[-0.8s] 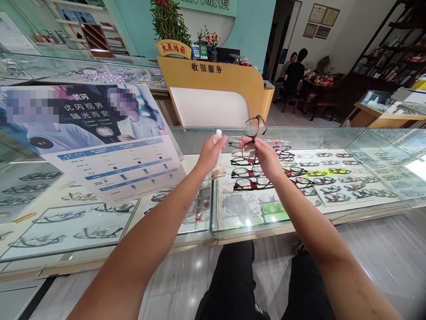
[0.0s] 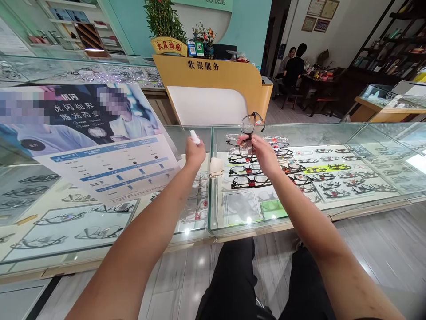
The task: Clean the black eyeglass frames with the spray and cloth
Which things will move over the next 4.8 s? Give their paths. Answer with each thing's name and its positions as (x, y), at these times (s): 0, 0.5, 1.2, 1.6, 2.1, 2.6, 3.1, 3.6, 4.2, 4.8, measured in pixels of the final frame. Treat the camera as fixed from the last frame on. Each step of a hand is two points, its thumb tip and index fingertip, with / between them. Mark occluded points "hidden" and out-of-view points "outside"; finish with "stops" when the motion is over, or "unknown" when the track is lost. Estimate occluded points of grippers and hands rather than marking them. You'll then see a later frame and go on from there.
black eyeglass frames: (250, 135) (251, 134) (250, 136) (245, 137) (241, 140) (241, 139) (242, 139) (237, 144) stops
beige cleaning cloth: (216, 165) (216, 165) (220, 153) (222, 146) (220, 142) (220, 138) (220, 140) (216, 139) (219, 133) (224, 133)
left hand: (203, 144)/(198, 139) (221, 148)/(218, 142) (222, 153)/(214, 150) (220, 137)/(214, 133) (217, 133)/(221, 133) (219, 133)/(222, 133) (224, 144)/(219, 135) (222, 135)/(218, 136) (217, 135)/(216, 132) (226, 133)/(218, 136)
right hand: (250, 137)/(240, 141) (250, 136)/(240, 141) (250, 137)/(239, 142) (245, 141)/(236, 147) (241, 145)/(233, 152) unknown

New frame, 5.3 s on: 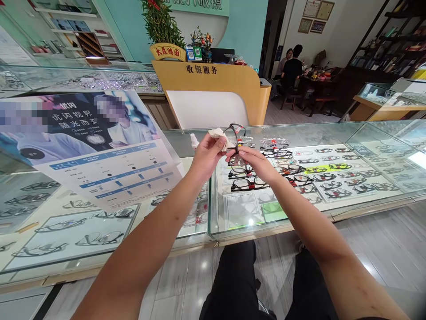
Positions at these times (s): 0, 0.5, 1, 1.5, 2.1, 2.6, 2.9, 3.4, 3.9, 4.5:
beige cleaning cloth: (218, 137) (227, 135) (228, 137) (229, 139) (224, 142) (228, 137) (228, 139) (224, 142) (226, 139) (228, 138)
left hand: (229, 136)/(221, 139) (230, 140)/(222, 123) unknown

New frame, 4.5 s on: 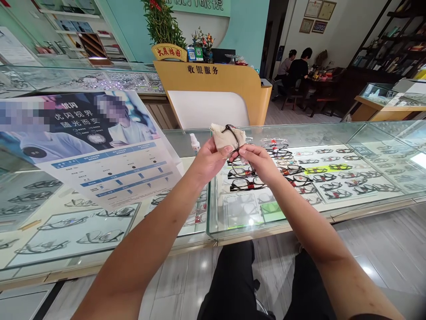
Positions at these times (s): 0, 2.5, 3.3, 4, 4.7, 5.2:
beige cleaning cloth: (227, 138) (234, 160) (231, 156) (233, 156) (236, 155) (237, 157)
left hand: (236, 148)/(232, 139) (237, 152)/(240, 162) (241, 155)/(239, 157) unknown
right hand: (237, 150)/(236, 161) (241, 147)/(239, 147) (238, 149)/(239, 153) (242, 147)/(243, 151) stops

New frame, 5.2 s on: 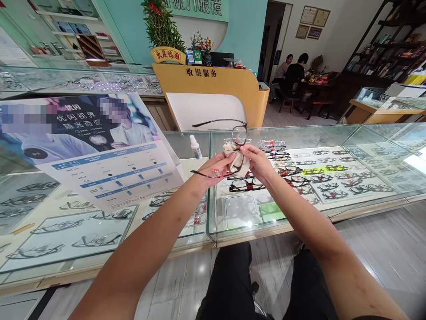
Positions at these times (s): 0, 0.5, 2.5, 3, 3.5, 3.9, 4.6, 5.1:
black eyeglass frames: (238, 147) (237, 148) (248, 139) (239, 150) (236, 154) (235, 156) (237, 161) (236, 161)
beige cleaning cloth: (236, 158) (236, 163) (218, 154) (218, 146) (225, 147) (226, 149) (228, 155) (228, 154)
left hand: (240, 154)/(238, 158) (242, 157)/(240, 159) (227, 151)/(211, 164) (219, 144)/(219, 141) (226, 139)/(228, 142) (232, 145)/(232, 150) (236, 159)/(233, 154) (240, 158)/(232, 153)
right hand: (240, 148)/(241, 151) (238, 149)/(241, 154) (250, 140)/(249, 145) (240, 150)/(242, 156) (236, 154)/(238, 157) (234, 157)/(237, 162) (234, 160)/(241, 165) (234, 162)/(236, 165)

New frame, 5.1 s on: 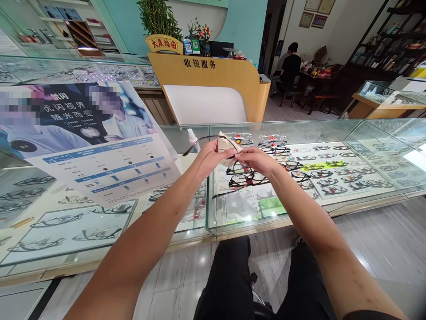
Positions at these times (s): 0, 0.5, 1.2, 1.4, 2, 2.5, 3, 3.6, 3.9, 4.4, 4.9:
black eyeglass frames: (236, 156) (237, 151) (235, 152) (232, 152) (237, 140) (254, 128) (238, 143) (242, 143) (245, 138) stops
beige cleaning cloth: (227, 148) (225, 147) (224, 143) (222, 144) (219, 146) (218, 144) (217, 149) (221, 154) (225, 153) (234, 153) (235, 150)
left hand: (240, 153)/(231, 147) (232, 140)/(230, 146) (235, 144)/(227, 141) (231, 136)/(225, 141) (218, 133)/(220, 139) (218, 140)/(216, 137) (223, 137)/(226, 141) (230, 145)/(232, 150) (235, 142)/(235, 150) (241, 145)/(239, 146) (240, 145)/(240, 149)
right hand: (233, 157)/(236, 160) (234, 151)/(237, 156) (232, 151)/(236, 156) (230, 151)/(233, 156) (240, 142)/(242, 148) (255, 129)/(256, 134) (248, 139)/(243, 138) (246, 141)/(243, 139) (251, 133)/(247, 142) (246, 137)/(240, 139) (244, 137)/(241, 138)

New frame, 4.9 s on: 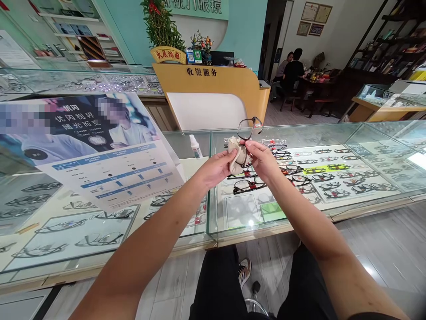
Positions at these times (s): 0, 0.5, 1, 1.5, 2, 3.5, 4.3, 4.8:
black eyeglass frames: (245, 140) (243, 143) (243, 144) (244, 143) (242, 144) (265, 124) (244, 145) (230, 134)
beige cleaning cloth: (236, 155) (240, 161) (239, 159) (241, 158) (238, 160) (223, 162) hidden hidden
left hand: (240, 149)/(241, 154) (242, 149)/(243, 155) (244, 158)/(241, 159) (247, 164)/(244, 154) (241, 149)/(242, 154) (230, 161)/(216, 169) (242, 158)/(224, 134) (226, 145)/(201, 126)
right hand: (244, 142)/(242, 143) (241, 146)/(239, 146) (239, 146)/(237, 148) (243, 143)/(239, 146) (242, 145)/(240, 149) (269, 126)/(265, 134) (247, 145)/(241, 149) (242, 147)/(257, 125)

